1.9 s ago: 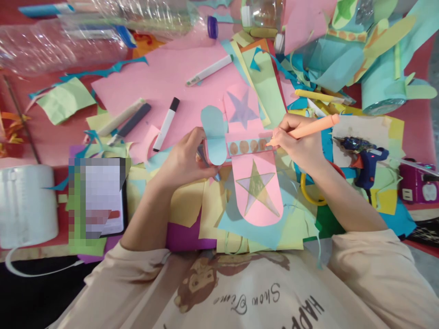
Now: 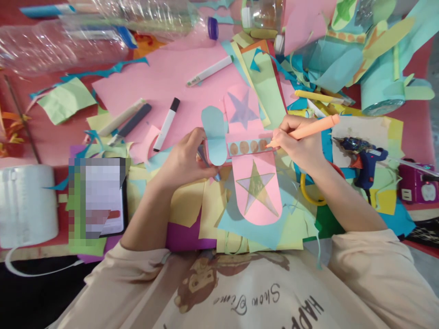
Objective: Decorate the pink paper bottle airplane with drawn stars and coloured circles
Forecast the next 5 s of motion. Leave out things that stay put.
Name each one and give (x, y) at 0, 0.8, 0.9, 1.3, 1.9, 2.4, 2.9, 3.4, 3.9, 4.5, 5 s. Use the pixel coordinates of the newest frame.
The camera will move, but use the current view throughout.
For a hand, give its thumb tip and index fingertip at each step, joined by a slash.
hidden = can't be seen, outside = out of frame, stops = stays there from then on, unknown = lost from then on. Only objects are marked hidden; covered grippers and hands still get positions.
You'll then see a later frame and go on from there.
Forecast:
pink paper bottle airplane: (250, 152) (262, 146) (266, 145) (271, 149) (270, 148) (270, 149) (273, 151) (273, 151) (272, 150) (272, 151) (270, 148)
orange marker: (305, 132) (337, 111) (331, 117) (294, 137) (284, 141) (276, 146) (274, 152) (276, 150) (284, 147) (290, 141) (291, 142)
left hand: (215, 164)/(211, 147) (231, 162)/(227, 137) (236, 162)/(232, 133) (245, 171)/(230, 137) (237, 167)/(248, 159) (237, 167)/(249, 161) (238, 168)/(248, 160) (238, 167)/(250, 161) (239, 167)/(249, 162) (239, 168)/(250, 161) (236, 164)/(245, 152)
right hand: (269, 128)/(289, 145) (302, 97)/(301, 122) (292, 106)/(296, 123) (259, 140)/(264, 144) (252, 137)/(261, 145) (248, 152)/(252, 150) (251, 161)/(249, 155) (253, 158)/(252, 155) (256, 153)/(262, 152) (259, 146)/(270, 148) (262, 134)/(269, 144)

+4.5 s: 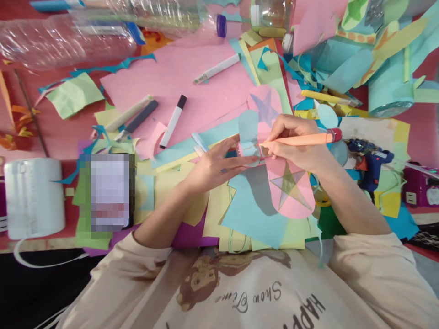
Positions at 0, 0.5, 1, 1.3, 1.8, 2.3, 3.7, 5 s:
orange marker: (298, 141) (299, 142) (296, 145) (295, 147) (288, 160) (284, 164) (288, 156) (287, 150)
left hand: (244, 166)/(256, 160) (241, 162)/(251, 151) (244, 165)/(245, 143) (243, 165)/(245, 142) (242, 165)/(245, 142) (240, 164)/(245, 143) (244, 166)/(248, 143) (244, 166)/(249, 142)
right hand: (266, 145)/(277, 147) (271, 133)/(276, 143) (267, 137)/(275, 150) (267, 142)/(276, 154) (262, 155)/(271, 165) (260, 160)/(266, 169) (258, 151)/(275, 162) (259, 145)/(268, 155)

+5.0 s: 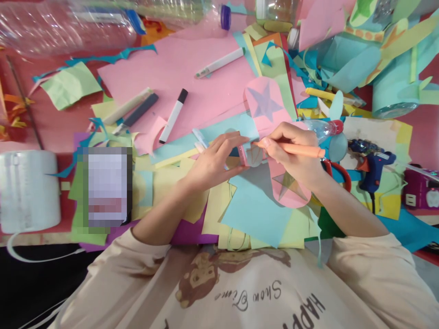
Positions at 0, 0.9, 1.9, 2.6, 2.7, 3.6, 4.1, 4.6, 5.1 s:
orange marker: (291, 148) (296, 151) (286, 154) (295, 150) (295, 150) (293, 156) (287, 162) (289, 156) (291, 158)
left hand: (245, 164)/(251, 140) (244, 164)/(249, 139) (244, 163)/(249, 139) (244, 163)/(249, 139) (244, 163)/(249, 139) (241, 162)/(245, 133) stops
right hand: (262, 142)/(271, 153) (265, 148)/(285, 160) (256, 151)/(263, 159) (262, 148)/(284, 160) (262, 147)/(285, 159) (262, 150)/(276, 163) (259, 154)/(272, 168) (261, 148)/(273, 162) (261, 152)/(274, 165)

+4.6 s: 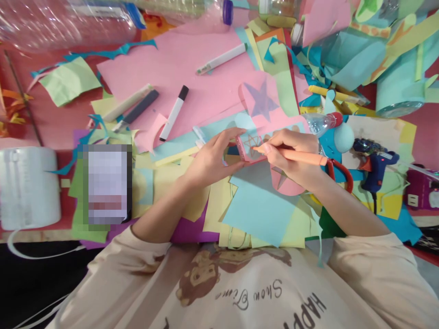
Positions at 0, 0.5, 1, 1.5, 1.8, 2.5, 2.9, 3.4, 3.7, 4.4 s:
orange marker: (292, 154) (294, 156) (292, 157) (293, 156) (295, 154) (308, 147) (297, 150) (297, 150) (299, 149) (293, 151)
left hand: (246, 162)/(248, 132) (246, 161)/(248, 132) (245, 160)/(247, 132) (244, 163)/(246, 132) (243, 162)/(247, 133) (244, 163)/(248, 138) (245, 166)/(252, 143) (245, 165)/(252, 142) (246, 165)/(253, 142) (243, 164)/(251, 139)
right hand: (263, 147)/(275, 161) (263, 150)/(276, 164) (262, 150)/(276, 164) (263, 147)/(280, 161) (266, 146)/(281, 160) (276, 138)/(287, 155) (267, 142)/(281, 158) (267, 143)/(278, 158) (269, 143)/(281, 158) (264, 144)/(275, 157)

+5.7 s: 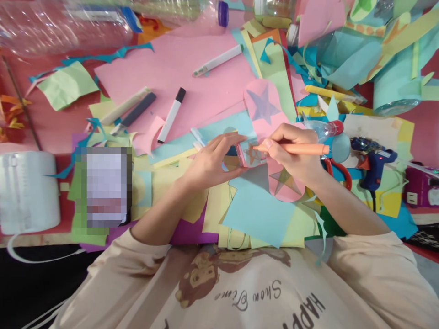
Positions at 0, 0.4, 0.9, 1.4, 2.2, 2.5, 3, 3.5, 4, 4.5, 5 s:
orange marker: (293, 149) (293, 151) (294, 149) (295, 150) (295, 149) (296, 147) (302, 142) (298, 144) (295, 146) (304, 143) (298, 146)
right hand: (263, 142)/(274, 155) (263, 146)/(279, 160) (264, 144)/(276, 157) (264, 147)/(280, 160) (265, 146)/(280, 160) (266, 143)/(282, 157) (270, 136)/(282, 153) (268, 137)/(279, 154) (267, 139)/(278, 155) (274, 134)/(283, 152) (266, 142)/(280, 156)

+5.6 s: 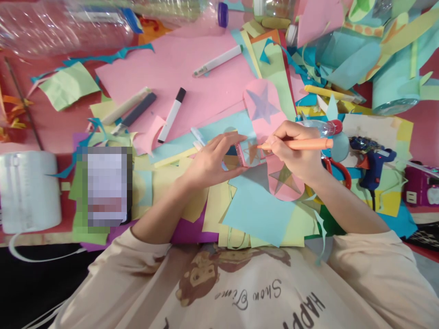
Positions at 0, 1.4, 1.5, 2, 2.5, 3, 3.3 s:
orange marker: (296, 144) (297, 146) (296, 148) (290, 155) (286, 156) (285, 154) (288, 152)
right hand: (268, 138)/(278, 153) (266, 141)/(280, 156) (266, 143)/(281, 156) (262, 150)/(274, 163) (257, 150)/(270, 162) (256, 150)/(266, 161) (262, 145)/(271, 160)

